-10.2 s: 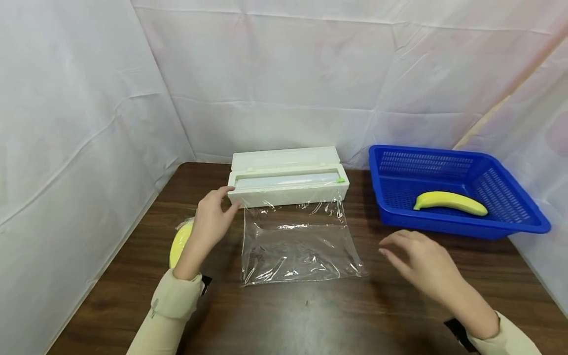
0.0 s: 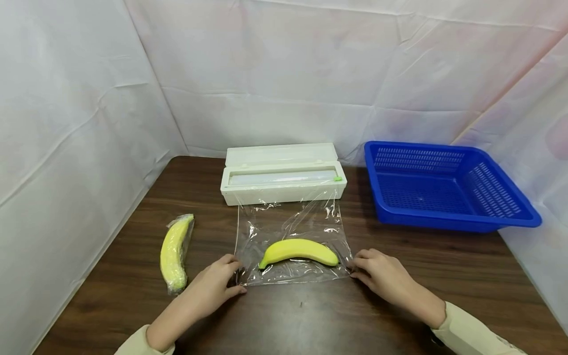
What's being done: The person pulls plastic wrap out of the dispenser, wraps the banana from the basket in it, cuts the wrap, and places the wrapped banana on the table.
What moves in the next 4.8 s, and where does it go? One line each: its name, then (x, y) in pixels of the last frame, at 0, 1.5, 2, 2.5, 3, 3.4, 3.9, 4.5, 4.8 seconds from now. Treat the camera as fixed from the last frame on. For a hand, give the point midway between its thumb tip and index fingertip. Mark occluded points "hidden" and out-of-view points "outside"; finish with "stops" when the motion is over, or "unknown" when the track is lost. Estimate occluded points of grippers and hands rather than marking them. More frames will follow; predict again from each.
yellow banana: (299, 248) (299, 245) (298, 244) (297, 242) (298, 239) (299, 240) (299, 237) (295, 232) (294, 232)
clear plastic wrap sheet: (291, 236) (293, 227) (293, 226) (293, 225) (294, 222) (292, 220) (292, 218) stops
left hand: (242, 280) (265, 260) (267, 257) (264, 257) (270, 251) (272, 247) (272, 238) (269, 226) (269, 226)
right hand: (349, 274) (327, 249) (327, 249) (320, 259) (322, 253) (324, 248) (324, 235) (320, 220) (318, 219)

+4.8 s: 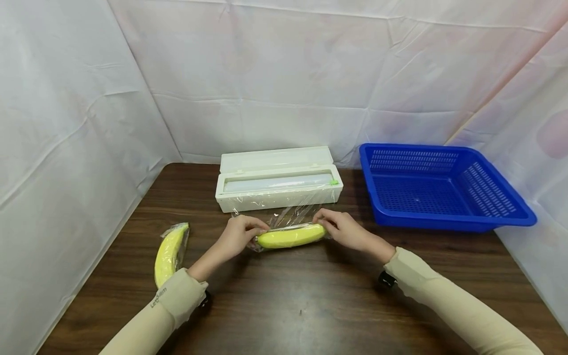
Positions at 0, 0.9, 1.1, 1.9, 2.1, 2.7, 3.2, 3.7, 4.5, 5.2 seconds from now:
yellow banana: (291, 238) (291, 233) (290, 231) (289, 228) (289, 227) (295, 225) stops
clear plastic wrap sheet: (286, 222) (285, 219) (286, 218) (286, 216) (287, 217) (305, 216) stops
left hand: (265, 232) (268, 230) (266, 225) (260, 217) (260, 218) (283, 199) (321, 184) (321, 187) (322, 188) (327, 183)
right hand: (315, 224) (312, 227) (312, 224) (313, 216) (312, 215) (337, 187) (335, 181) (336, 181) (334, 185) (331, 185)

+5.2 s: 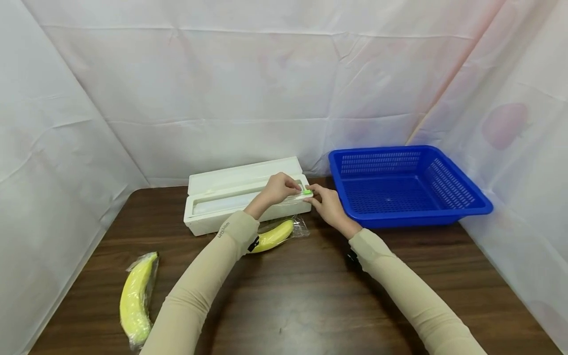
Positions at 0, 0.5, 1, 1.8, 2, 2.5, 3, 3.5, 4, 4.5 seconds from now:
green slide cutter: (307, 191) (308, 192) (304, 192) (298, 194) (291, 195) (289, 195) (285, 196) (286, 197) (283, 197) (272, 199)
left hand: (299, 192) (303, 194) (300, 195) (293, 196) (287, 198) (284, 199) (281, 199) (283, 199) (280, 200) (268, 201)

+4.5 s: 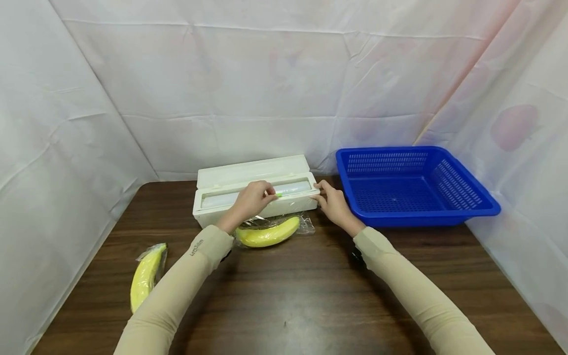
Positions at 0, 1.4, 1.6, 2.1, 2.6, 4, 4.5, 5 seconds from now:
green slide cutter: (279, 195) (259, 198) (257, 199) (239, 200) (230, 203) (199, 208) stops
left hand: (275, 197) (255, 201) (253, 202) (235, 204) (225, 206) (195, 210) (193, 210) (206, 212)

